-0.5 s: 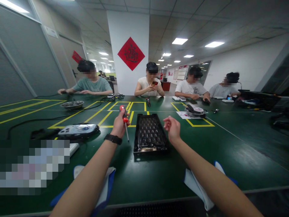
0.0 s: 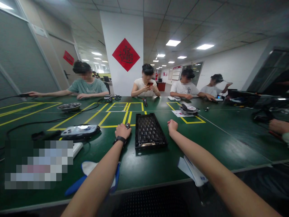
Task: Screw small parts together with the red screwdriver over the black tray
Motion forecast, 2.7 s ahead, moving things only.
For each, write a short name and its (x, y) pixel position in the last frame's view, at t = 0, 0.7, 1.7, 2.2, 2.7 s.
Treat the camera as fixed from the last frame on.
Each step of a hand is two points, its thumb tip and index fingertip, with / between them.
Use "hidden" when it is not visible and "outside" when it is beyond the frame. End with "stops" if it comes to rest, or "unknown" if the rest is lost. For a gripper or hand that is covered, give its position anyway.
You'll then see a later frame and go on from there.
red-handled screwdriver: (127, 131) (127, 143) stops
black tray: (150, 131) (155, 123) (215, 133) stops
right hand: (172, 120)/(168, 123) (163, 118)/(164, 118) (224, 128)/(225, 131) (221, 134)/(223, 135) (222, 146)/(227, 146)

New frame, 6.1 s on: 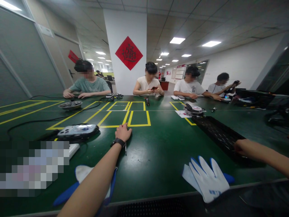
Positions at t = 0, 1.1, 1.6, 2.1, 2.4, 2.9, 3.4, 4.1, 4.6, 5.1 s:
small brass metal part: hidden hidden hidden hidden (238, 146) (214, 133) stops

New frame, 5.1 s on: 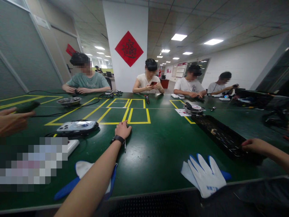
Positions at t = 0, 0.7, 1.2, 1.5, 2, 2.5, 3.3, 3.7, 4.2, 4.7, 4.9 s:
red-handled screwdriver: (125, 143) (125, 143) (125, 143) (125, 143) (127, 141) (122, 122) (170, 119) (164, 122) (164, 124) stops
black tray: (220, 136) (220, 136) (205, 131) (193, 127) (151, 131) stops
small brass metal part: (214, 131) (214, 131) (214, 131) (214, 131) (214, 131) (214, 131) (214, 131) (214, 131) (144, 129) (144, 132) (143, 142)
left hand: (130, 126)/(127, 121) (130, 126)/(128, 121) (130, 126)/(126, 119) (130, 126)/(121, 117) (128, 125)/(125, 124) (117, 114)/(115, 111) (137, 125)/(135, 118) (137, 124)/(138, 120) (138, 124)/(138, 118) stops
right hand: (243, 147)/(243, 147) (231, 133)/(237, 129) unknown

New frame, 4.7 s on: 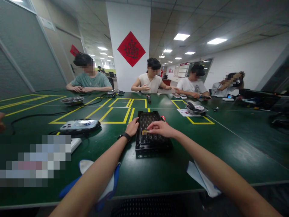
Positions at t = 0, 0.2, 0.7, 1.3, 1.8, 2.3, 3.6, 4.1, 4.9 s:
small brass metal part: (145, 132) (145, 142) (145, 146) stops
right hand: (150, 132)/(148, 130) (150, 142)/(148, 139) (151, 146)/(149, 144) stops

